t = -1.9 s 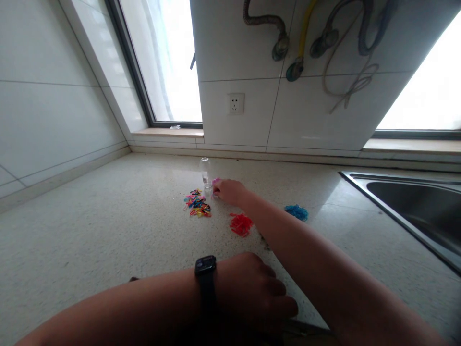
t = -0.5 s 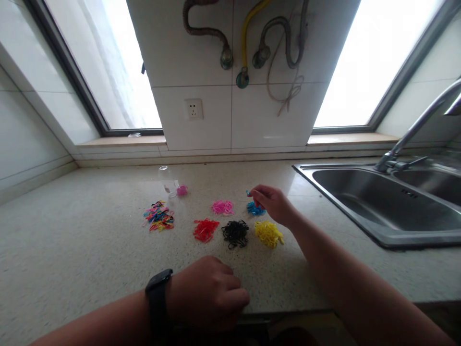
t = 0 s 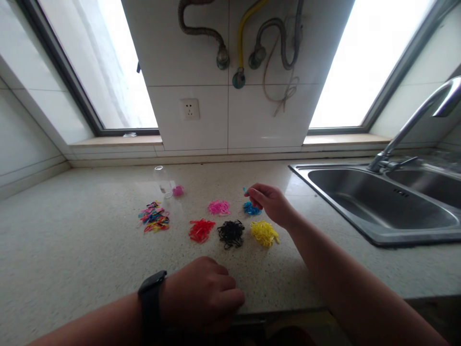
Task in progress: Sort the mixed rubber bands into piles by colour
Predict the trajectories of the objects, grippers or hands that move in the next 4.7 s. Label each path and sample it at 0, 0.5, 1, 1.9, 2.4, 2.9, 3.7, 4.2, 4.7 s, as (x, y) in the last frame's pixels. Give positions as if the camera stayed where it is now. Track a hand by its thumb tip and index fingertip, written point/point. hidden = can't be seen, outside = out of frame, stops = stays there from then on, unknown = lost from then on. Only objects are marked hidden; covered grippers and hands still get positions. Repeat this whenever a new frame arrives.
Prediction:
blue rubber band: (245, 190) (246, 195) (243, 197) (249, 192) (247, 190) (255, 204) (251, 205) hidden hidden
right hand: (248, 190)/(246, 198) (249, 193)/(248, 200) (247, 198)/(247, 199) (248, 200)/(250, 197) (249, 197)/(250, 195) (256, 206)/(255, 205) (253, 207)/(252, 206) (256, 206)/(256, 205) (252, 212)/(245, 207)

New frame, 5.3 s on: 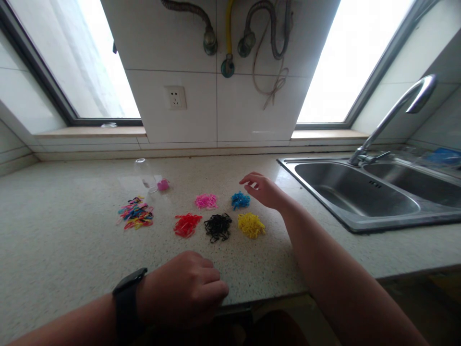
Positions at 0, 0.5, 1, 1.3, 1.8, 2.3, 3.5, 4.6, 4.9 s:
black rubber band: hidden hidden hidden hidden hidden hidden (180, 193) (207, 230) (208, 230)
left hand: (217, 299)/(214, 301) (218, 297)/(215, 301) (218, 301)/(214, 300) (189, 231)/(195, 231) (128, 199)/(130, 197) (134, 200)/(135, 200) (176, 197)/(175, 194) (205, 232)/(198, 222) (205, 233)/(199, 224)

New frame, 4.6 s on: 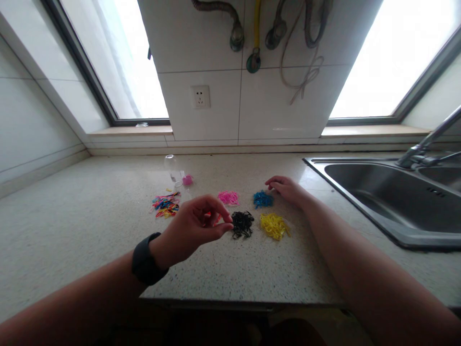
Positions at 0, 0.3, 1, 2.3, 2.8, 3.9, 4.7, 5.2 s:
black rubber band: (234, 226) (236, 226) (234, 220) (226, 232) (229, 232) hidden hidden hidden
left hand: (232, 228)/(225, 218) (233, 229)/(227, 220) (233, 219)/(226, 217) (223, 227)/(224, 227) (223, 232)/(224, 234) (161, 194)/(165, 202) (153, 189)/(158, 197) (156, 189)/(160, 199)
right hand: (270, 185)/(265, 185) (270, 185)/(265, 185) (270, 184)/(265, 186) (269, 185)/(264, 187) (269, 185)/(264, 187) (270, 186)/(265, 186) (218, 184)/(212, 185) (183, 195)/(185, 194)

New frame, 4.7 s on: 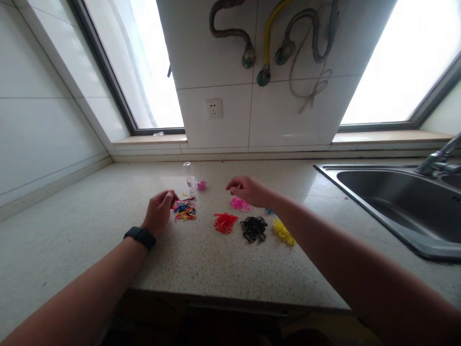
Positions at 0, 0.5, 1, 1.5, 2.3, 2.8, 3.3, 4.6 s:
pink rubber band: hidden hidden (198, 198) (233, 187) (254, 182) (255, 186) (253, 188) (248, 191)
right hand: (232, 191)/(226, 191) (198, 200)/(199, 199) (202, 199)/(202, 198) (233, 187)/(234, 189) (258, 185)/(258, 186) (258, 186)/(259, 187) (256, 188)/(258, 189) (251, 190)/(250, 191)

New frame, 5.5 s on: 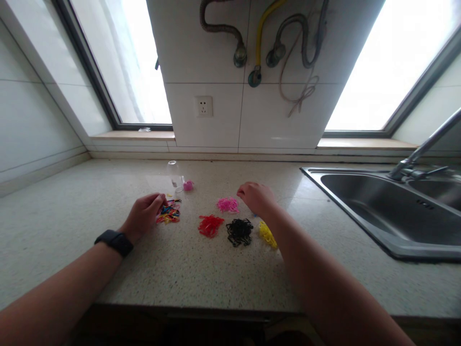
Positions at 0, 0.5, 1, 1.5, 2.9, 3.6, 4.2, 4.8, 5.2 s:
yellow rubber band: hidden hidden hidden hidden hidden hidden (197, 199) (217, 212) (220, 212)
left hand: (165, 197)/(164, 208) (164, 198)/(164, 208) (164, 195)/(166, 206) (165, 200)/(170, 197) (161, 199)/(168, 195) (167, 197)/(176, 192) (195, 203)/(192, 199) (213, 214)/(212, 211) (214, 214)/(215, 215)
right hand: (239, 193)/(239, 195) (255, 178)/(253, 181) (280, 185)/(277, 192) (275, 186)/(272, 194) (273, 188)/(271, 195) stops

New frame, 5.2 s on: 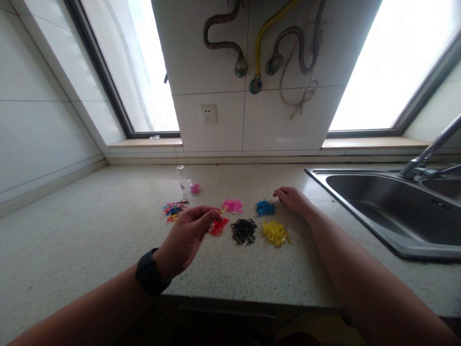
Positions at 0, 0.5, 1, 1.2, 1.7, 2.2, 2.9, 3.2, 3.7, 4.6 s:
yellow rubber band: (224, 210) (247, 219) (280, 226) hidden hidden hidden hidden hidden hidden hidden
left hand: (218, 212)/(219, 213) (241, 221)/(241, 219) (277, 226)/(274, 230) (279, 225)/(275, 227) (260, 231)/(251, 231) (213, 260)/(200, 266) (214, 268)/(201, 272) stops
right hand: (276, 191)/(274, 197) (276, 191)/(274, 197) (275, 191)/(273, 197) (275, 192)/(273, 197) (275, 192)/(273, 198) (275, 193)/(273, 198) (275, 194)/(274, 199) (266, 191)/(265, 194) (197, 215)/(192, 212) (196, 220)/(183, 223)

